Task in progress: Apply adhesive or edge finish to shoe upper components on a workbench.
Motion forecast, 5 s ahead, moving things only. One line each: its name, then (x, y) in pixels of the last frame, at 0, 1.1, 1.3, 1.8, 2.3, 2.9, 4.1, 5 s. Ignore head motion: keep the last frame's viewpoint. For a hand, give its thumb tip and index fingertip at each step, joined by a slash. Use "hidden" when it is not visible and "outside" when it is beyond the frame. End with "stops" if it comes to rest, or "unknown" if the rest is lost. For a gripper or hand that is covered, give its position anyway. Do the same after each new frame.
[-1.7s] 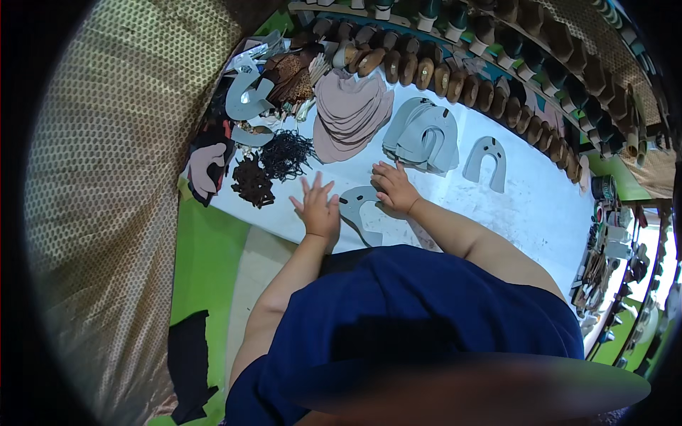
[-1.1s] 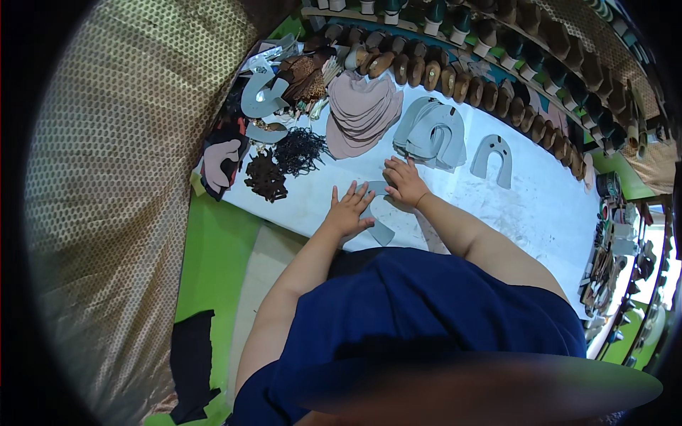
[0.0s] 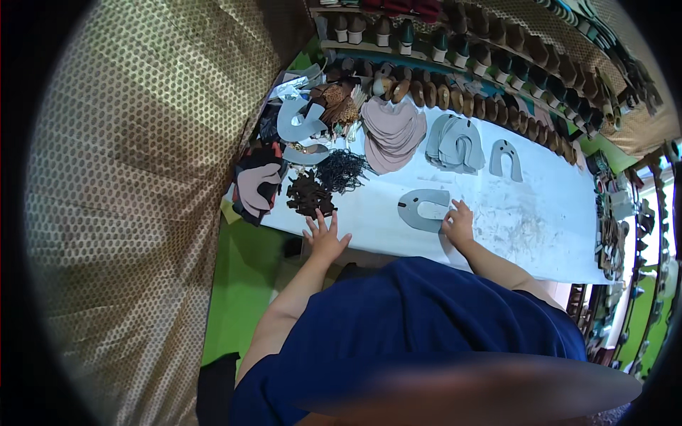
small dark brown strip: hidden (319, 218) (360, 217) (404, 231) (412, 221) (413, 218) (406, 215) (406, 214)
left hand: (351, 238)/(334, 212) (321, 220)/(318, 219) (358, 223)/(357, 218) (398, 234)/(397, 232) (398, 218)/(399, 204) (403, 210)/(398, 200) (394, 209)/(391, 206) (396, 216)/(394, 212)
right hand: (444, 224)/(446, 221) (444, 223)/(454, 207) (430, 227)/(433, 206) (408, 237)/(406, 230) (413, 218)/(413, 213) (418, 227)/(417, 225) (411, 225)/(408, 222) (409, 231)/(407, 217)

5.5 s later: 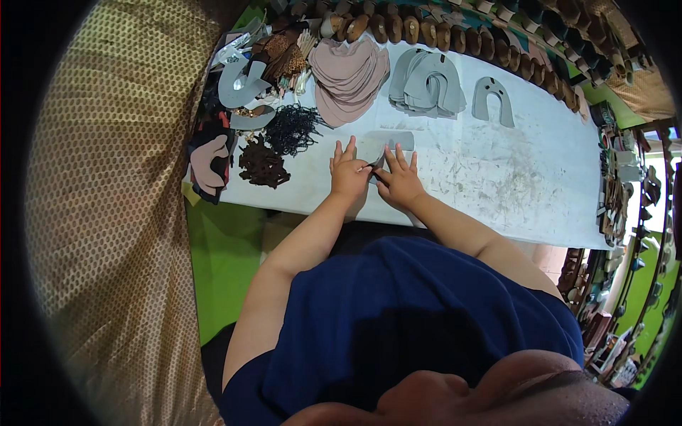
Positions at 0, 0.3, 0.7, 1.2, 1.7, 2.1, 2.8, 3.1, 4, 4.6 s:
grey U-shaped shoe upper: (377, 160) (377, 164) (377, 163) (382, 161) (378, 159) (375, 158) (380, 157) (372, 161) (368, 155) (364, 156)
left hand: (371, 170)/(369, 168) (364, 172)/(366, 170) (370, 173)/(370, 168) (366, 168)/(365, 169) (365, 164)/(364, 164) (364, 163)/(363, 163) (375, 168)/(378, 145) (366, 167)/(358, 141) (327, 195)/(305, 163) unknown
right hand: (380, 185)/(375, 170) (382, 187)/(378, 173) (380, 189)/(380, 179) (383, 184)/(385, 173) (387, 181)/(384, 170) (384, 181)/(383, 170) (385, 184)/(387, 158) (400, 186)/(395, 161) (375, 189)/(381, 166) (363, 185)/(375, 150)

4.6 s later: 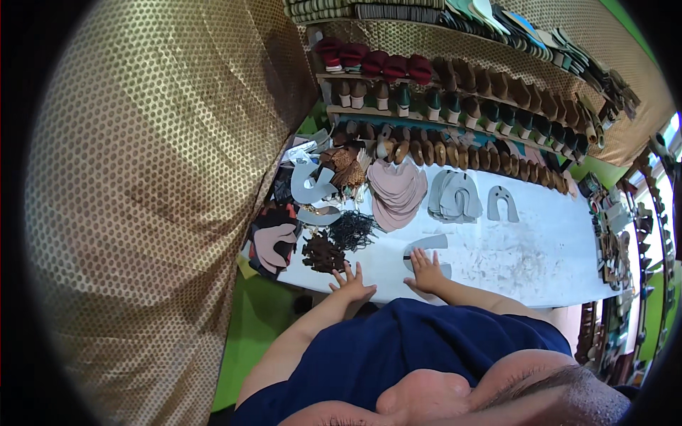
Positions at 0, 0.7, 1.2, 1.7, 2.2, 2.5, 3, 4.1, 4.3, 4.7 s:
right hand: (404, 280)/(414, 252) (399, 262)/(410, 237) (403, 262)/(409, 235) (428, 277)/(421, 252) (421, 278)/(409, 254) (419, 275)/(408, 249) (421, 287)/(404, 264) (414, 281)/(402, 256) (418, 288)/(402, 265) (415, 279)/(403, 253)

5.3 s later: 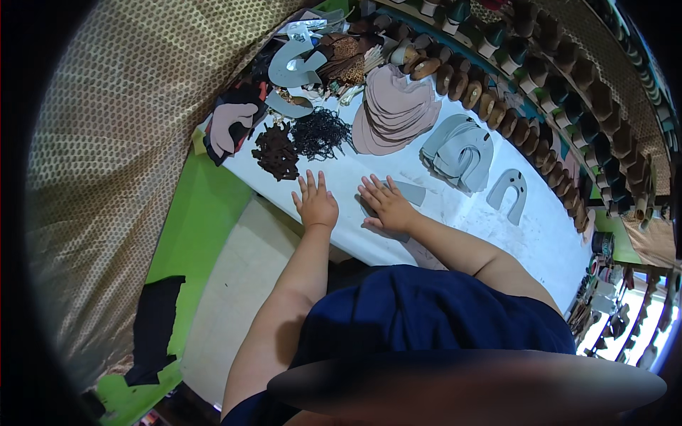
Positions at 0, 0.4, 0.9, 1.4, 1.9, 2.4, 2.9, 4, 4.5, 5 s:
grey U-shaped shoe upper: (372, 199) (372, 202) (399, 206) (534, 189) (511, 190) (510, 183) stops
grey U-shaped shoe upper: (476, 143) (476, 143) (476, 143) (476, 143) (476, 143) (476, 143) (476, 143) (431, 198) (381, 193) (380, 192)
left hand: (328, 195)/(321, 173) (328, 194)/(321, 171) (325, 193)/(318, 171) (316, 192)/(310, 170) (312, 194)/(307, 172) (314, 196)/(308, 173) (314, 198)/(308, 174) (322, 196)/(314, 172) (326, 195)/(317, 172) (328, 193)/(320, 170)
right hand: (367, 222)/(360, 189) (371, 209)/(357, 189) (404, 189)/(399, 184) (533, 198)/(534, 191) (514, 184)/(514, 180) (512, 176)/(514, 170) (490, 168)/(505, 156) (423, 189)/(419, 183) (376, 206)/(368, 180) (383, 212)/(378, 185)

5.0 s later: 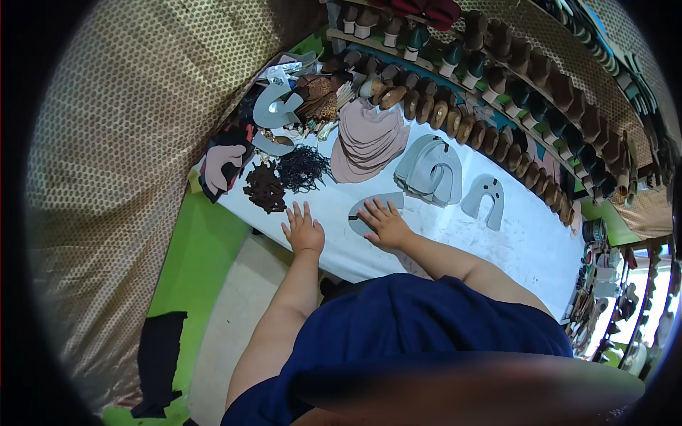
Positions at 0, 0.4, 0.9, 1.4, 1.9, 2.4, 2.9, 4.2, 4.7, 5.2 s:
small dark brown strip: hidden hidden hidden hidden hidden (247, 177) (334, 214) (367, 209) stops
left hand: (315, 222)/(305, 202) (319, 221)/(308, 201) (277, 204)/(269, 186) (248, 183)/(245, 176) (245, 176)/(242, 176) (248, 178)/(247, 175) (322, 214)/(324, 213) (361, 236)/(354, 209) (359, 235)/(347, 211) (358, 225)/(353, 219)
right hand: (366, 235)/(359, 211) (376, 240)/(374, 216) (388, 240)/(392, 214) (391, 242)/(396, 217) (391, 243)/(397, 217) (388, 242)/(395, 216) (366, 232)/(371, 209) (370, 214)/(369, 207) (380, 222)/(369, 211) (379, 225)/(369, 211)

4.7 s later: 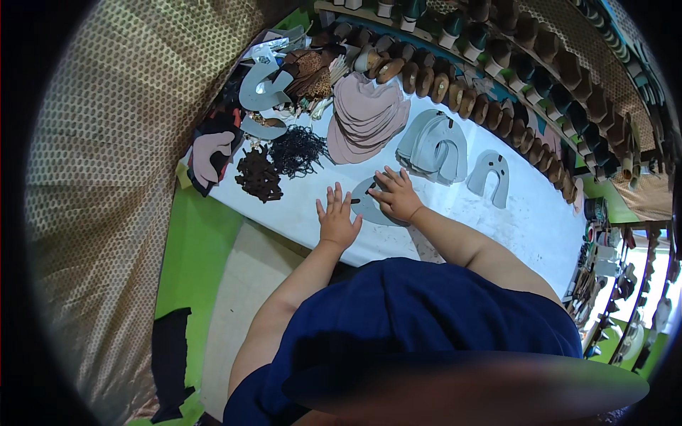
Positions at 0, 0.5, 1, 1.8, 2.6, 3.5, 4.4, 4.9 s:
small dark brown strip: (372, 187) (371, 186) (364, 189) (360, 199) (361, 199) hidden hidden (368, 186)
left hand: (360, 217)/(347, 193) (359, 207)/(354, 200) (364, 191)/(362, 195) (365, 200)/(363, 198) (361, 203)/(359, 207) (370, 215)/(362, 188) unknown
right hand: (382, 202)/(370, 192) (381, 206)/(370, 192) (380, 207)/(367, 191) (386, 193)/(380, 187) (384, 194)/(380, 186) (381, 182)/(383, 175) (370, 187)/(371, 187) (373, 186)/(370, 182)

